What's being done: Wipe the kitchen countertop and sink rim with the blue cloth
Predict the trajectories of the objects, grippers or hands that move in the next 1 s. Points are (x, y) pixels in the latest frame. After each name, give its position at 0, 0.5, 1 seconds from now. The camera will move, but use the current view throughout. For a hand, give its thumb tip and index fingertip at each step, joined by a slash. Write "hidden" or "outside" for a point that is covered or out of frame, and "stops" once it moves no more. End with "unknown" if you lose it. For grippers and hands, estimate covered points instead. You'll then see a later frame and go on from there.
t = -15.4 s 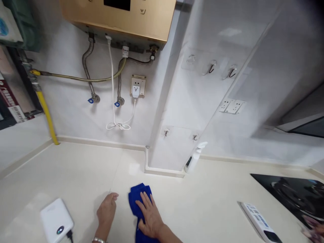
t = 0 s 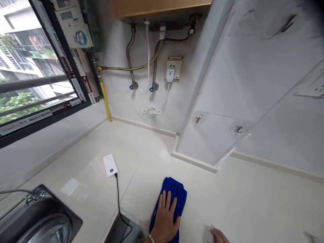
blue cloth: (169, 206) (140, 198) (139, 197)
left hand: (177, 219)/(176, 199) (145, 198)/(144, 186) (146, 198)/(141, 186)

